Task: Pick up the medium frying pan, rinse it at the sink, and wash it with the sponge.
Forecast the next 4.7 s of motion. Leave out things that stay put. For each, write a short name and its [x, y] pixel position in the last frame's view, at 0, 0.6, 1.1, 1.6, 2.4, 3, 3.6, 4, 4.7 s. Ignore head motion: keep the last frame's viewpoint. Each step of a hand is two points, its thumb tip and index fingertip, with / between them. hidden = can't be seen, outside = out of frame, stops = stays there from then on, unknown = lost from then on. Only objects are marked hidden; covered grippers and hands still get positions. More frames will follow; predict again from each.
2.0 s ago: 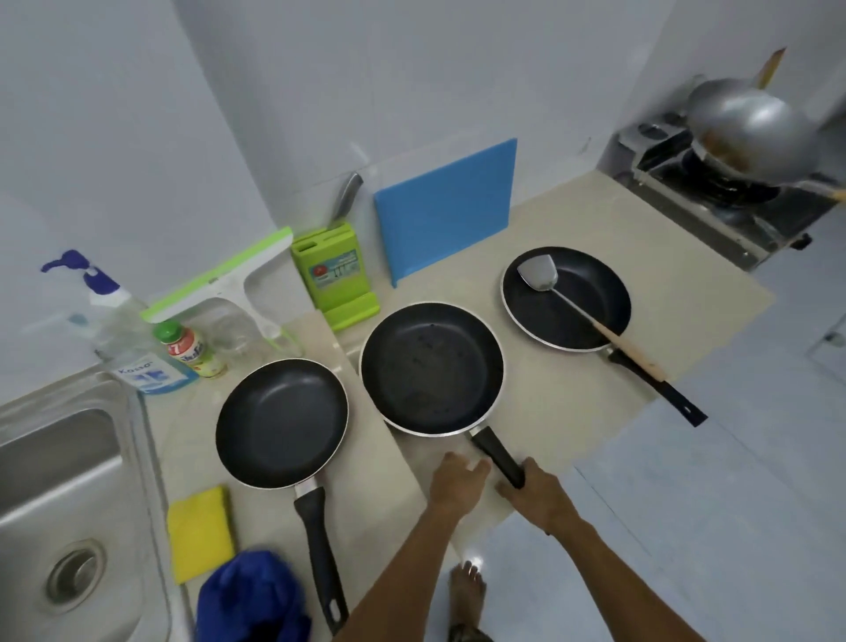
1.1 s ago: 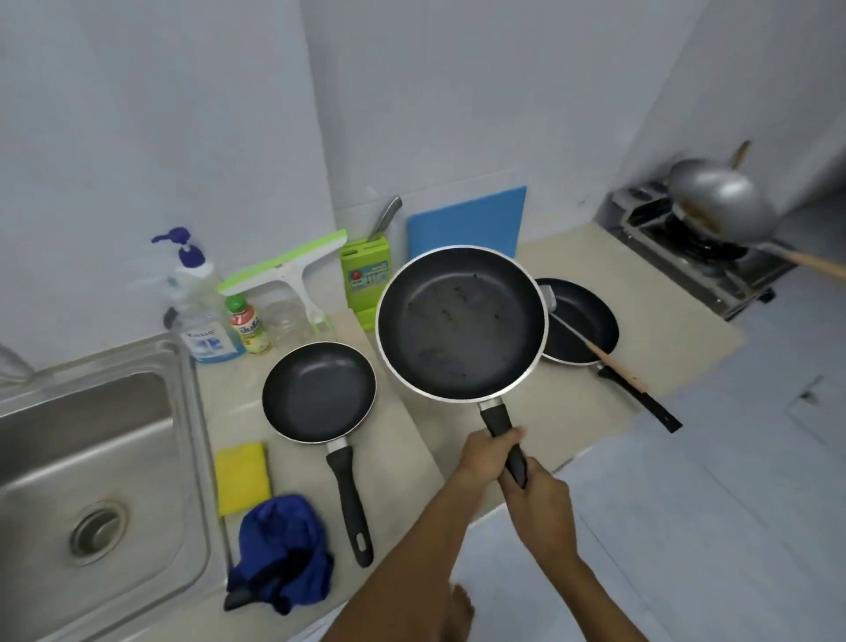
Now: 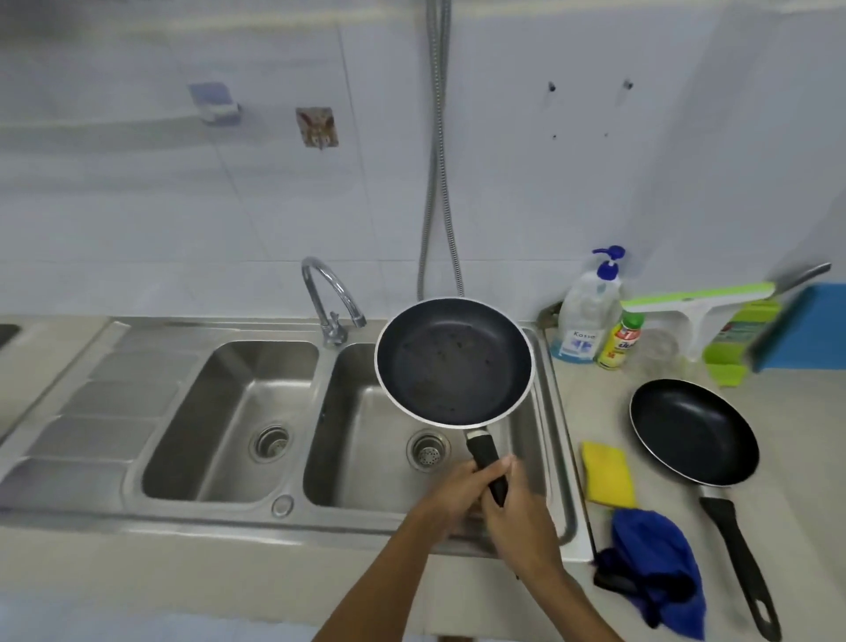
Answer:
medium black frying pan: [455, 363] [417, 400] [391, 398] [395, 388] [386, 379] [387, 375] [383, 386] stops
left hand: [515, 467]/[512, 490] [343, 360]/[329, 342] [344, 325]/[341, 311] [333, 331]/[341, 321] [323, 356]/[332, 340] [345, 345]/[336, 323] [339, 355]/[331, 328] [341, 364]/[333, 334] [349, 344]/[344, 324]
right hand: [487, 484]/[500, 458] [431, 489]/[459, 466] [400, 497]/[431, 471] [401, 484]/[437, 463] [395, 477]/[422, 449] [392, 474]/[420, 449] [385, 490]/[413, 462] [386, 494]/[412, 466] [382, 492]/[412, 470]

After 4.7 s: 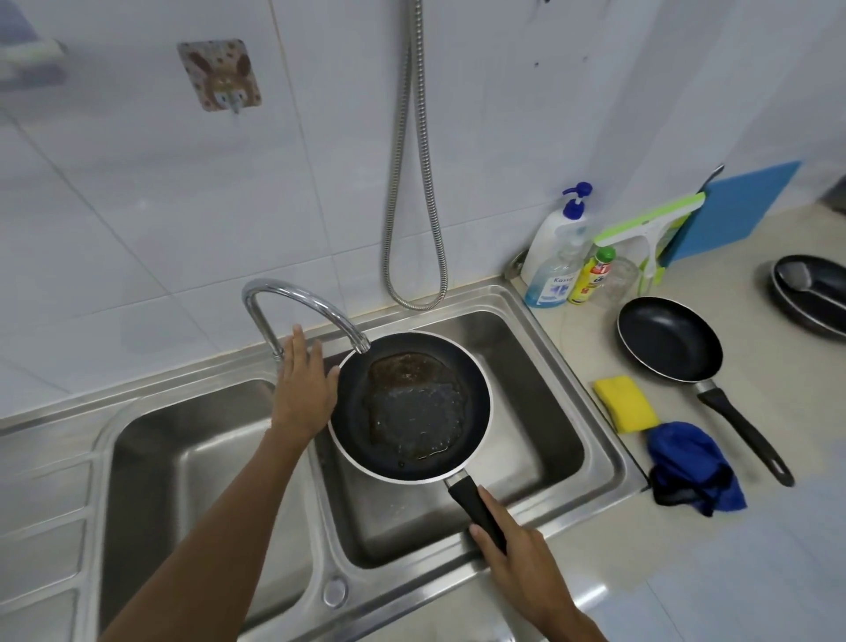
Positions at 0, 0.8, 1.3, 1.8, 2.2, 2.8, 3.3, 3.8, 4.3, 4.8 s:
medium black frying pan: [411, 408] [404, 408] [440, 396] [455, 393] [429, 409] [421, 422] [442, 402] [447, 384] stops
yellow sponge: [625, 404] [625, 404] [625, 404] [612, 389] [530, 378] [486, 387] [434, 442] [460, 367] [452, 343] [397, 357]
left hand: [333, 368]/[313, 346] [478, 485]/[481, 515] [467, 488]/[466, 523] [483, 478]/[485, 512] [466, 487]/[471, 517] [430, 508]/[425, 529] [454, 493]/[450, 522] [455, 487]/[447, 516] [452, 497]/[442, 521] [441, 496]/[435, 518]
right hand: [477, 529]/[480, 484] [447, 539]/[468, 499] [514, 488]/[519, 461] [603, 403]/[618, 386] [525, 386]/[529, 364] [475, 388]/[479, 370] [431, 456]/[433, 437] [477, 380]/[468, 364] [470, 355]/[463, 335] [411, 366]/[406, 352]

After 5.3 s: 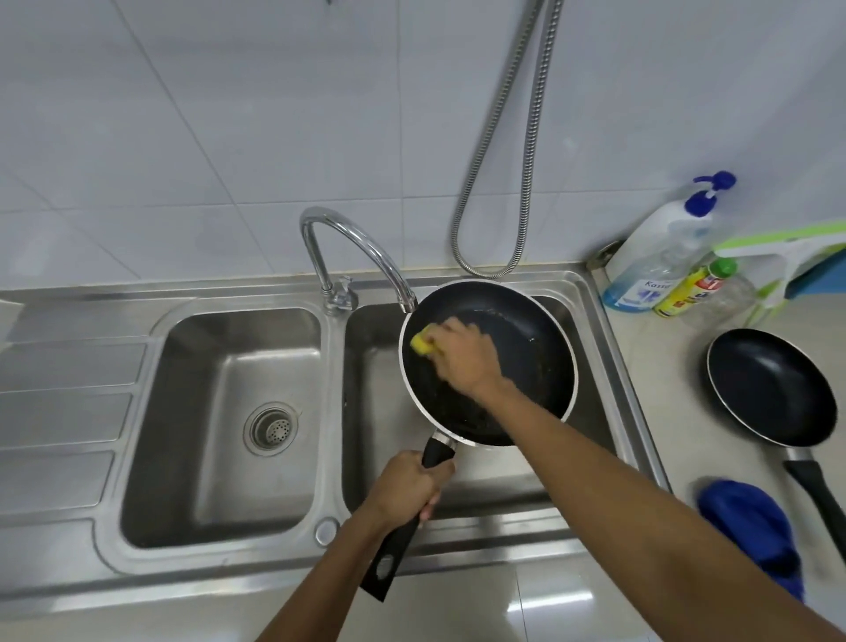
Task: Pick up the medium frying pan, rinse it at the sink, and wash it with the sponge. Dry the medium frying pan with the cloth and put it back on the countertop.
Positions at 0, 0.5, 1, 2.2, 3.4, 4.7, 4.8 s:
medium black frying pan: [488, 363] [503, 371] [462, 385] [441, 382] [462, 396] [470, 400] [470, 399]
yellow sponge: [424, 343] [446, 319] [489, 358] [452, 433] [585, 380] [648, 351] [648, 351]
blue and black cloth: [753, 532] [753, 532] [753, 532] [753, 532] [753, 532] [735, 528] [720, 524]
left hand: [455, 464]/[439, 491] [467, 473]/[453, 499] [449, 490]/[438, 514] [430, 484]/[428, 507] [435, 482]/[425, 489] [472, 497]/[461, 516] [467, 497]/[459, 518]
right hand: [438, 354]/[429, 338] [452, 322]/[452, 308] [501, 375]/[489, 351] [455, 422]/[439, 422] [580, 386]/[580, 361] [700, 524]/[736, 500] [707, 518]/[728, 495]

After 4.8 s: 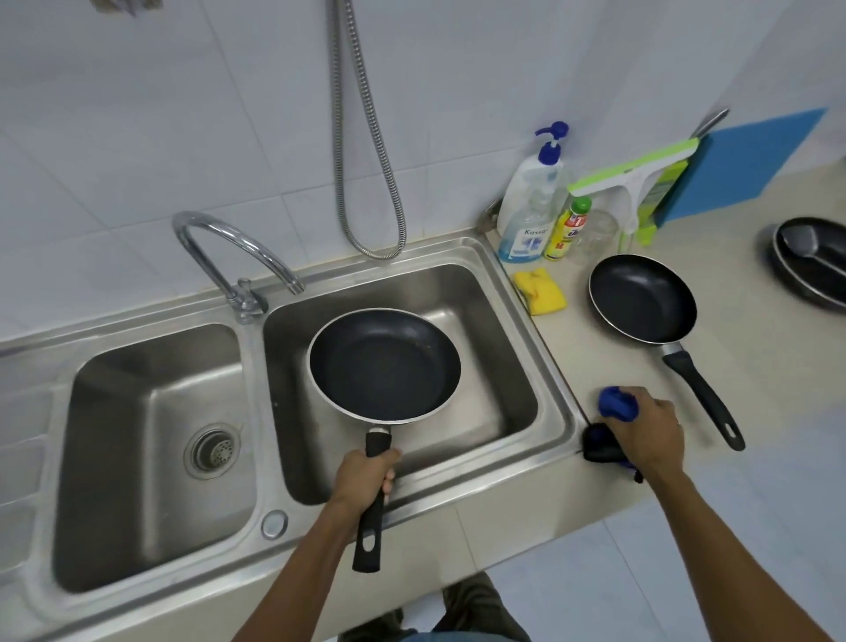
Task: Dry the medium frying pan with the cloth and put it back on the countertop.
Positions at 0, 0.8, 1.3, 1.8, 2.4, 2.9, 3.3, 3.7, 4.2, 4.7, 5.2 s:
medium black frying pan: [383, 365] [377, 341] [366, 329] [384, 342] [399, 352] [399, 329] [426, 317] [397, 326] [375, 348] [366, 357] [372, 350]
blue and black cloth: [613, 418] [333, 367] [395, 293] [347, 362] [424, 395] [408, 285] [363, 323] [440, 319] [360, 402] [523, 314] [605, 397]
left hand: [398, 454]/[391, 473] [367, 461]/[358, 472] [370, 449]/[365, 464] [380, 455]/[366, 466] [397, 461]/[382, 478] [407, 438]/[395, 465] [424, 433]/[414, 450] [417, 450]/[407, 466] [406, 460]/[398, 478] [404, 451]/[395, 469] [415, 432]/[416, 458]
right hand: [607, 418]/[622, 396] [348, 398]/[337, 378] [417, 327]/[407, 303] [373, 386]/[348, 368] [442, 398]/[425, 391] [421, 308]/[425, 289] [379, 329]/[358, 320] [457, 326]/[450, 316] [382, 402]/[361, 406] [538, 315]/[528, 302] [604, 424]/[606, 396]

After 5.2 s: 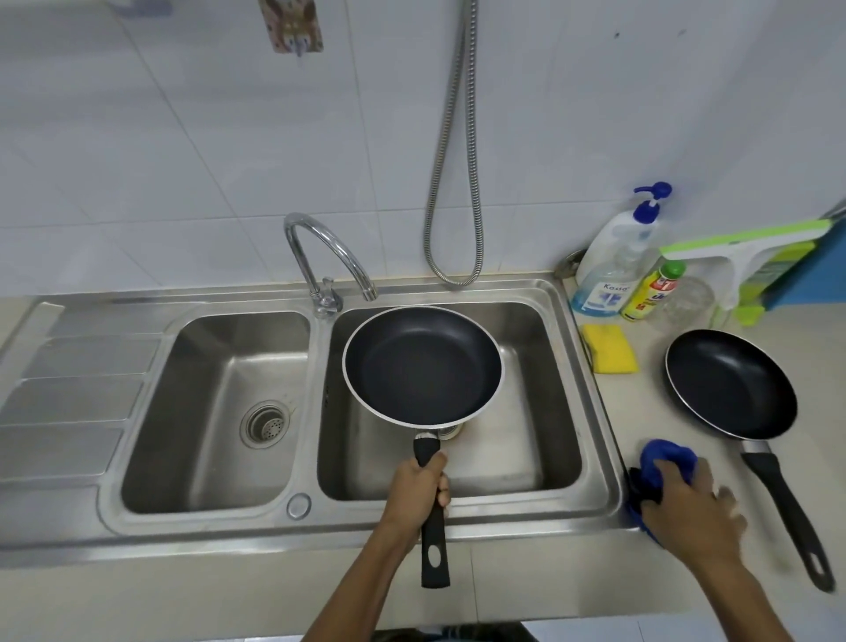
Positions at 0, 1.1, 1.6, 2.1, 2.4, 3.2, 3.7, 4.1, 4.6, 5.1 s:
medium black frying pan: [423, 367] [442, 373] [621, 364] outside outside outside outside outside stops
blue and black cloth: [660, 479] [674, 488] stops
left hand: [446, 457]/[441, 482] [489, 458]/[491, 494] [721, 523]/[737, 577] outside outside outside outside outside outside outside
right hand: [653, 508]/[661, 479] [498, 496]/[475, 552] [775, 593]/outside outside outside outside outside outside outside outside

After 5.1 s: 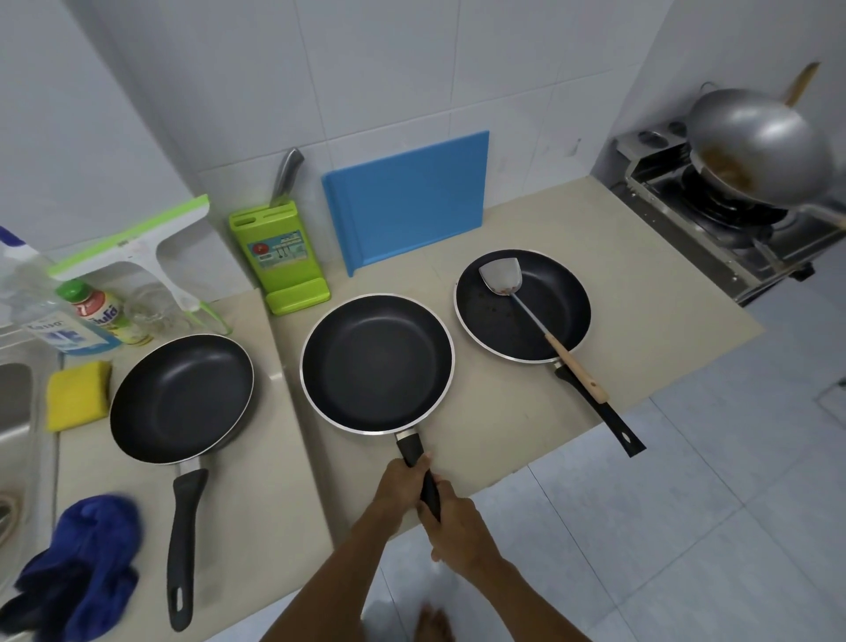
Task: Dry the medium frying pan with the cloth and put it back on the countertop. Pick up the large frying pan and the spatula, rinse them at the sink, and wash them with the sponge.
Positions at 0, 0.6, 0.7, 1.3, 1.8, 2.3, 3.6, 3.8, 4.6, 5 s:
large black frying pan: [522, 306] [522, 306] [522, 306] [524, 304] [524, 307] [488, 292] outside outside outside outside
metal spatula with wooden handle: [541, 327] [541, 327] [541, 327] [543, 323] [541, 327] [505, 324] outside outside outside outside
left hand: [428, 452]/[431, 474] [498, 439]/[466, 419] [533, 433]/[502, 415] [609, 412]/[573, 386] [609, 423]/[581, 399] [561, 468]/[536, 426] outside outside outside outside
right hand: [417, 498]/[427, 481] [558, 452]/[569, 444] [598, 440]/[610, 431] [592, 415]/[589, 376] [583, 423]/[583, 395] [536, 459]/[538, 421] outside outside outside outside

